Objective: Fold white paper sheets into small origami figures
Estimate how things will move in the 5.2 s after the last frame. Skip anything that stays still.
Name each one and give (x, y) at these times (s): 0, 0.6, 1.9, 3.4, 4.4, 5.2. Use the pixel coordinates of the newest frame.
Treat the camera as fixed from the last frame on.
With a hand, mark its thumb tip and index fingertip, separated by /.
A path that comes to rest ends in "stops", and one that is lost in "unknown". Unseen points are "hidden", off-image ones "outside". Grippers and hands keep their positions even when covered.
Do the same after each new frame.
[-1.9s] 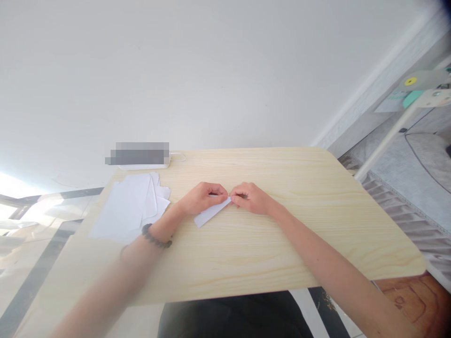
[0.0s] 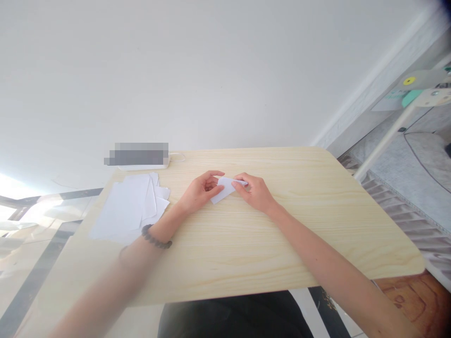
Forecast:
folded white origami paper: (225, 189) (234, 184) stops
left hand: (223, 187)/(225, 176) (224, 188)/(219, 186) (222, 185)/(220, 184) (221, 187)/(227, 186) stops

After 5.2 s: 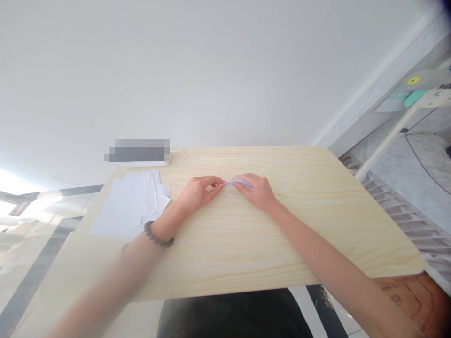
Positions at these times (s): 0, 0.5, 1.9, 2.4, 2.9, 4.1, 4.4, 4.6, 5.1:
folded white origami paper: (234, 183) (232, 185) (229, 175) (228, 175) (228, 176) stops
left hand: (223, 186)/(225, 187) (223, 186)/(225, 186) (220, 181)/(219, 185) (222, 182)/(221, 185) (218, 177)/(219, 186) (219, 179)/(219, 184) (222, 189)/(223, 167) (223, 190)/(223, 171) (225, 190)/(222, 171)
right hand: (237, 184)/(233, 182) (236, 186)/(230, 185) (244, 173)/(238, 177) (245, 173)/(238, 175) (243, 174)/(238, 176) (240, 177)/(235, 179) (238, 180)/(234, 181) (238, 181)/(233, 182) (236, 184)/(231, 183)

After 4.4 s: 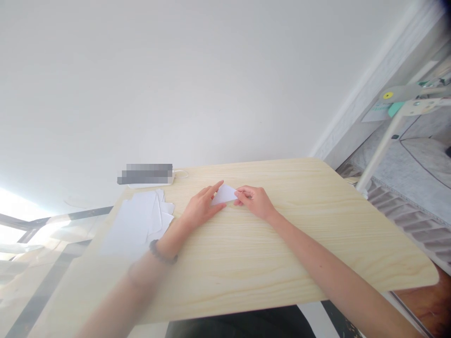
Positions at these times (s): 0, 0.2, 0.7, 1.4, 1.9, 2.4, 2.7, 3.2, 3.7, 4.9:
folded white origami paper: (225, 194) (225, 196) (227, 193) (232, 194) (233, 199) (226, 208) (224, 207) (224, 205) (224, 207) (225, 211)
left hand: (223, 203)/(223, 183) (224, 205)/(223, 186) (226, 204)/(222, 186) (227, 207)/(225, 188) (223, 194)/(229, 202) (224, 193)/(218, 207) (222, 192)/(221, 204) (221, 193)/(225, 197) (223, 194)/(226, 196) (226, 199)/(226, 203)
right hand: (237, 194)/(234, 196) (237, 195)/(233, 196) (236, 198)/(231, 197) (239, 196)/(234, 196) (235, 201)/(236, 197) (234, 204)/(231, 199) (235, 203)/(231, 201) (238, 202)/(232, 200) (233, 200)/(234, 207) (233, 202)/(235, 210)

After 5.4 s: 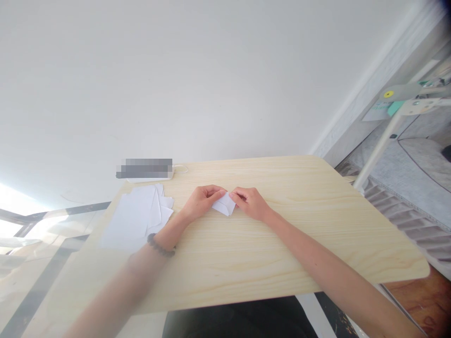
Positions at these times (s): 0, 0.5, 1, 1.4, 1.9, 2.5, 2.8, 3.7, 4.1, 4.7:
folded white origami paper: (225, 205) (227, 196) (224, 206) (225, 202) (227, 194) (224, 199) (222, 204) (227, 199) (227, 198) (226, 195)
left hand: (224, 193)/(227, 195) (222, 192)/(225, 194) (224, 193)/(225, 198) (223, 191)/(226, 195) (223, 193)/(227, 197) (225, 197)/(225, 199) (222, 192)/(224, 197) (224, 201)/(227, 196) (227, 204)/(226, 195) (225, 201)/(218, 196)
right hand: (233, 195)/(236, 205) (235, 190)/(237, 199) (231, 198)/(235, 206) (233, 194)/(237, 204) (236, 189)/(238, 198) (234, 197)/(236, 204) (232, 200)/(235, 208) (235, 202)/(234, 194) stops

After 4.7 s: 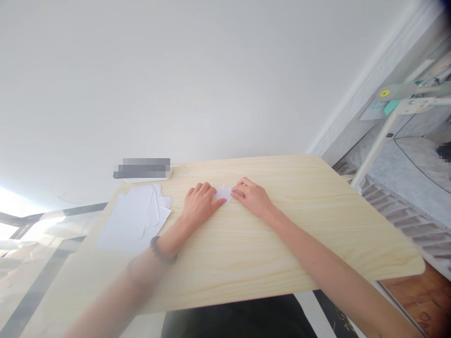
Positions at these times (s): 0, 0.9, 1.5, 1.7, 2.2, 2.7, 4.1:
left hand: (224, 200)/(216, 195) (224, 199)/(212, 194) (224, 199)/(211, 197) (224, 198)/(216, 192) (223, 200)/(226, 187) (223, 200)/(224, 186) (225, 205)/(227, 195)

